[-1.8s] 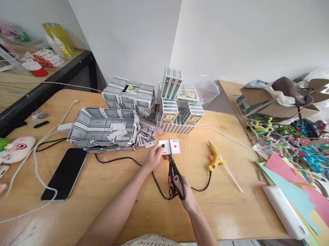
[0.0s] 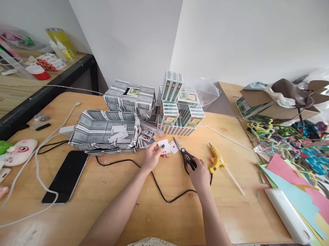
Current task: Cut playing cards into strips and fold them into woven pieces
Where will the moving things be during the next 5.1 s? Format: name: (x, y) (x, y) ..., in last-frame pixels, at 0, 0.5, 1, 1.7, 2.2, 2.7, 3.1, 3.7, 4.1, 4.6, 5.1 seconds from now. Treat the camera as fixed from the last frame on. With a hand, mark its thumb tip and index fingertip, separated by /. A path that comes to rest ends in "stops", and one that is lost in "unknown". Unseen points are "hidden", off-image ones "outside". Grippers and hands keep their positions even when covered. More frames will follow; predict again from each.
playing card (two of diamonds), main piece: (164, 147) (165, 148) (162, 146) (159, 141) (165, 146) (162, 145) (162, 146) (163, 146) (163, 145) (161, 144) (159, 145)
left hand: (165, 148)/(164, 146) (165, 148)/(163, 152) (161, 145)/(160, 151) (159, 142)/(159, 146) (164, 148)/(167, 142) (166, 151)/(164, 141) (165, 152)/(165, 141) (166, 150)/(166, 143) (166, 148)/(166, 140) (165, 149)/(164, 142) (164, 146)/(163, 146)
right hand: (189, 164)/(191, 160) (186, 150)/(184, 147) (168, 144)/(167, 147) (172, 144)/(168, 148) (170, 146)/(169, 148) (163, 155)/(164, 142) (165, 155)/(164, 144) (164, 154)/(163, 145) (165, 152)/(167, 141) (165, 152)/(164, 148) (165, 149)/(165, 146)

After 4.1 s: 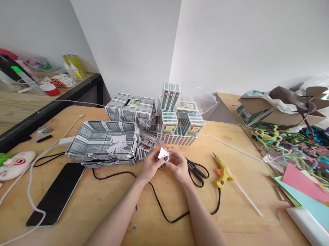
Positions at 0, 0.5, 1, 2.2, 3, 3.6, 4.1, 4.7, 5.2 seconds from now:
playing card (two of diamonds), main piece: (163, 154) (162, 154) (159, 155) (166, 155) (165, 156) (165, 156) (166, 155) (169, 157) (171, 158)
left hand: (167, 158)/(167, 149) (165, 160)/(165, 152) (165, 156)/(164, 156) (166, 155)/(166, 152) (166, 156)/(165, 152) (164, 155)/(164, 152) (164, 155)/(164, 152) (167, 157)/(165, 157) (170, 160)/(168, 160)
right hand: (166, 162)/(168, 151) (166, 163)/(164, 158) (166, 160)/(166, 156) (171, 156)/(171, 154) (171, 156)/(169, 155) (169, 159)/(168, 154) (169, 157)/(168, 153) (171, 162)/(169, 154) (173, 157)/(170, 155)

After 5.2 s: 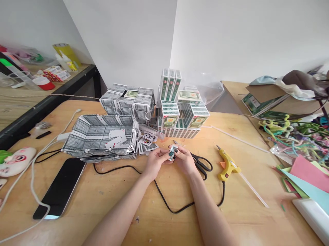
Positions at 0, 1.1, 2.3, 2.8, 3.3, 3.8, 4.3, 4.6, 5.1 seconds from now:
playing card (two of diamonds), main piece: (172, 152) (169, 156) (167, 163) (166, 157) (166, 160) (167, 157) (168, 155) (169, 157) (167, 159)
left hand: (172, 154)/(170, 154) (170, 158)/(172, 151) (166, 160)/(171, 158) (166, 153)/(171, 153) (164, 154)/(169, 155) (164, 153)/(169, 154) (166, 150)/(164, 159) (167, 153)/(170, 154) (165, 157)/(169, 154)
right hand: (174, 151)/(172, 149) (170, 156)/(168, 158) (170, 166)/(163, 166) (167, 160)/(163, 162) (168, 164)/(162, 162) (170, 162)/(164, 161) (171, 157)/(167, 159) (171, 159)/(166, 158) (170, 163)/(164, 159)

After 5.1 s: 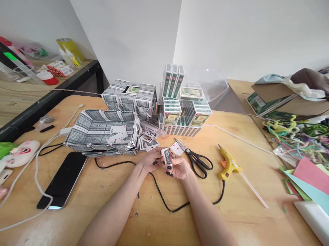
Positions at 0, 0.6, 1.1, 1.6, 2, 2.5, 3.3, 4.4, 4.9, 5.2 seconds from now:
playing card (two of diamonds), main piece: (167, 156) (167, 152) (166, 148) stops
left hand: (166, 154)/(170, 152) (166, 149)/(170, 149) (166, 148)/(170, 146) (168, 147)/(170, 148) (171, 149)/(172, 147) (171, 148)/(170, 152) (170, 147)/(166, 156) (169, 147)/(170, 144) (169, 146)/(170, 148) (168, 145)/(169, 149)
right hand: (170, 160)/(164, 156) (169, 154)/(166, 158) (167, 150)/(166, 157) (168, 148)/(168, 155) (167, 148)/(171, 157) (167, 151)/(167, 158) (170, 152)/(168, 159) (171, 153)/(166, 156) (170, 153)/(166, 158) (168, 151)/(165, 159)

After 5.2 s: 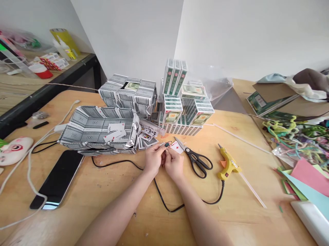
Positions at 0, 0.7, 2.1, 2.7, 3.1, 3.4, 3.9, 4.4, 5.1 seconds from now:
playing card (two of diamonds), main piece: (167, 145) (166, 150) (166, 150) (165, 154) (166, 155) (168, 154) (171, 149) (172, 151) (172, 153)
left hand: (168, 145)/(169, 148) (164, 141)/(171, 142) (166, 145)/(166, 146) (165, 146)/(167, 148) (166, 148)/(168, 150) (167, 148)/(168, 149) (171, 150)/(173, 154) (171, 156)/(175, 154) (174, 159)/(176, 161)
right hand: (167, 150)/(165, 159) (167, 150)/(163, 154) (169, 149)/(167, 152) (169, 149)/(169, 153) (168, 150)/(170, 155) (170, 148)/(170, 155) (177, 143)/(175, 150) (177, 144)/(175, 151) (176, 145)/(176, 154)

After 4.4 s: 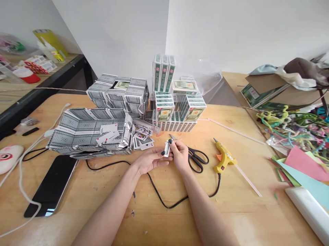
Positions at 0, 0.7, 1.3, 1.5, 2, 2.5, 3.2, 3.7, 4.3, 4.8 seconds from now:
playing card (two of diamonds), main piece: (167, 148) (167, 150) (168, 148) (169, 147) (167, 149) (160, 145) (160, 144) (161, 145) (162, 147) (161, 149)
left hand: (166, 153)/(170, 152) (169, 157)/(171, 158) (171, 153)/(171, 157) (169, 152)/(171, 156) (167, 151)/(168, 155) (157, 142)/(157, 143) (161, 145)/(161, 147) (161, 146)/(162, 146) (162, 147)/(162, 153) (159, 143)/(160, 151)
right hand: (171, 141)/(170, 149) (170, 143)/(171, 151) (171, 141)/(173, 150) (172, 141)/(176, 150) (168, 144)/(167, 149) (164, 146)/(165, 149) (161, 150)/(159, 152) (161, 150)/(158, 151) (164, 152)/(163, 156) (162, 152)/(160, 155)

